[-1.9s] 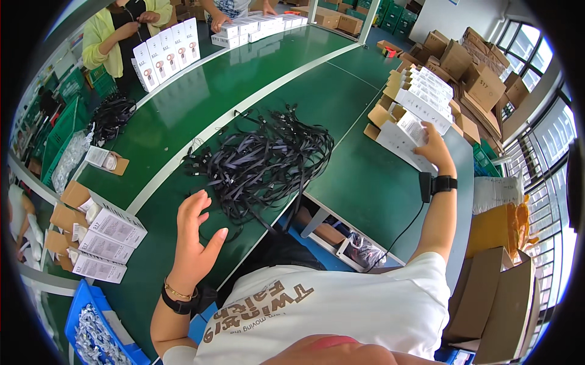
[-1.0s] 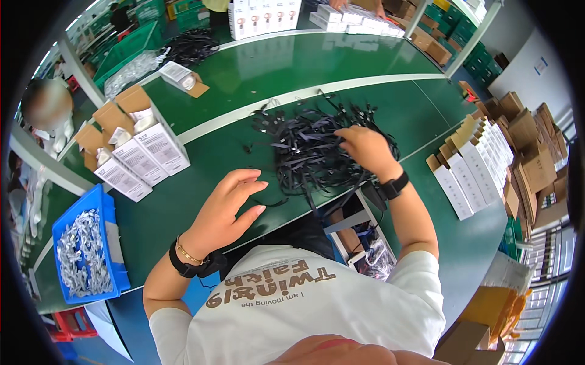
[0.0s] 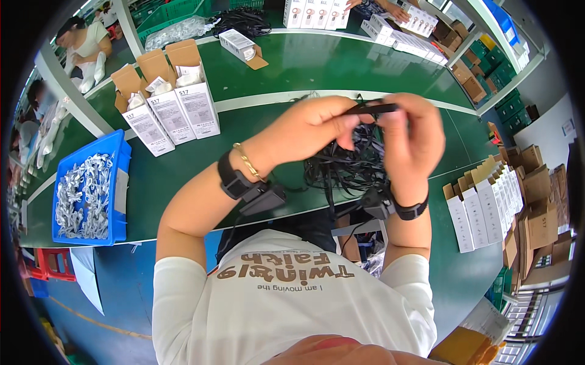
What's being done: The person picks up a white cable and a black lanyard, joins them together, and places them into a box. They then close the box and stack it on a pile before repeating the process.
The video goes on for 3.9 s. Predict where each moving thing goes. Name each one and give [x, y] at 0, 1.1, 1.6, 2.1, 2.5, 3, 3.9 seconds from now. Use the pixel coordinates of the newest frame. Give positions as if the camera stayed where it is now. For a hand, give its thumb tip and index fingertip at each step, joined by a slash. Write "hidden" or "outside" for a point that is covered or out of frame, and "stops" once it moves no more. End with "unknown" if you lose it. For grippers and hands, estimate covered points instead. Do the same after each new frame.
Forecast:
black lanyard: [370, 109] hidden [257, 123] [287, 123] [257, 165] [276, 147] [282, 136]
left hand: [351, 121]/[362, 103] [192, 102]/[202, 102] [229, 143]/[231, 147] [227, 148]/[230, 146] [254, 164]/[254, 158] [166, 161]/[170, 159] [80, 162]/[80, 168]
right hand: [377, 112]/[385, 96] [320, 120]/[316, 99] [298, 128]/[292, 123] [400, 129]/[401, 104] [255, 171]/[255, 156] [295, 121]/[288, 133] [286, 127]/[273, 116]

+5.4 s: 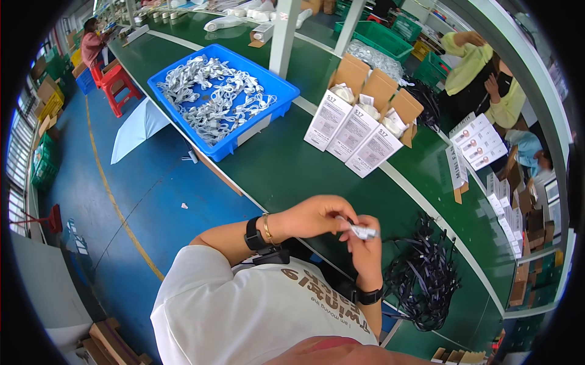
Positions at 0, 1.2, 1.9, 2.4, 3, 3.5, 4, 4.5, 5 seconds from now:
black lanyard: [352, 225] [363, 209] [390, 148] [358, 182] [397, 196] [386, 192] hidden hidden hidden
coiled white cable: [362, 232] [370, 219] [397, 154] [360, 186] [398, 191] [386, 189] hidden hidden hidden
white product box: [378, 144] [378, 144] [378, 144] [375, 166] [399, 189] [394, 185] [398, 181] [468, 319] [441, 364]
left hand: [349, 232]/[354, 228] [359, 207]/[360, 204] [362, 172]/[366, 155] [367, 180]/[375, 139] [384, 214]/[393, 164] [375, 210]/[384, 161] [390, 199]/[390, 152] [366, 277]/[399, 266] [359, 265]/[383, 257]
right hand: [354, 230]/[354, 226] [374, 208]/[371, 201] [382, 154]/[391, 137] [369, 191]/[370, 173] [403, 208]/[407, 199] [386, 209]/[390, 193] [370, 219]/[419, 195] [440, 332]/[475, 330] [433, 317]/[441, 317]

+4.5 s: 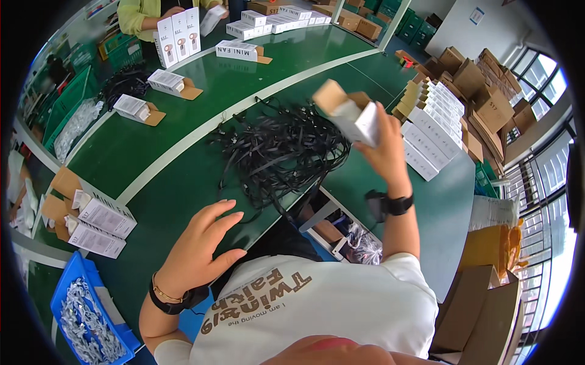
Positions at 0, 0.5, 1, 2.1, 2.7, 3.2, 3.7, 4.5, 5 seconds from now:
white product box: [355, 119] [404, 169] stops
black lanyard: hidden [336, 147] [222, 186] [144, 228] [92, 262] [177, 232] [153, 244] [194, 215] [198, 223]
left hand: [241, 255]/[237, 213] [230, 251]/[227, 222] [221, 227]/[212, 192] [79, 214]/[88, 195] unknown
right hand: [360, 146]/[379, 104] [340, 144]/[344, 133] [236, 175]/[234, 170] [188, 194]/[188, 193] [217, 172]/[216, 164] [186, 243]/[177, 226] [197, 234]/[187, 232] [266, 156]/[256, 142] [238, 154]/[233, 137]

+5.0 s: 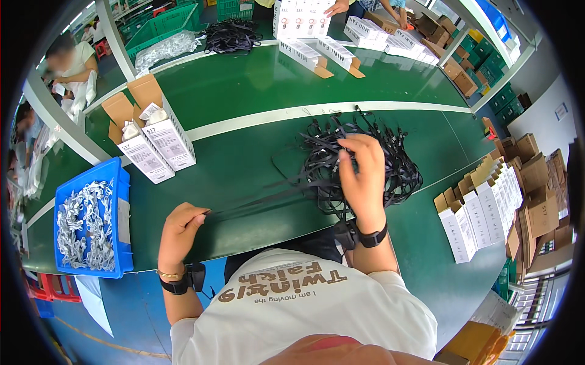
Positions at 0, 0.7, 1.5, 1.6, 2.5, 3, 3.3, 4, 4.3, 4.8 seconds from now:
black lanyard: [274, 195] [269, 196] [274, 187] [282, 179] [286, 190] [260, 198] [255, 204] [234, 204] [229, 200] [172, 145]
coiled white cable: hidden hidden hidden hidden [84, 233] [206, 189] [257, 192] [235, 194] [239, 197] [178, 132]
left hand: [204, 217]/[207, 215] [229, 222]/[228, 221] [214, 224]/[217, 222] [157, 216]/[159, 209] [81, 234]/[78, 231] [199, 207]/[194, 199] [247, 202]/[244, 191] [231, 208]/[227, 201] [225, 215]/[219, 206] [183, 175]/[171, 163]
right hand: [344, 153]/[347, 137] [283, 179]/[262, 192] [286, 162]/[267, 173] [292, 151]/[276, 160] [293, 151]/[277, 152] [257, 181]/[248, 172] [261, 192]/[255, 186] [251, 220]/[248, 214] [235, 198]/[225, 185] [172, 151]/[162, 134]

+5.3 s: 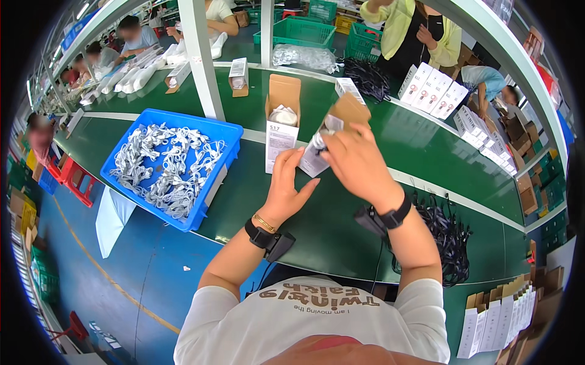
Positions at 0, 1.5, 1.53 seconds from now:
black lanyard: [322, 149] [372, 206] [372, 207]
coiled white cable: [320, 141] [372, 200] [373, 200]
white product box: [324, 144] [366, 192] [367, 193]
left hand: [312, 181]/[302, 148] [356, 219]/[364, 176] [356, 220]/[363, 176]
right hand: [325, 155]/[323, 140] [385, 210]/[384, 201] [385, 210]/[385, 203]

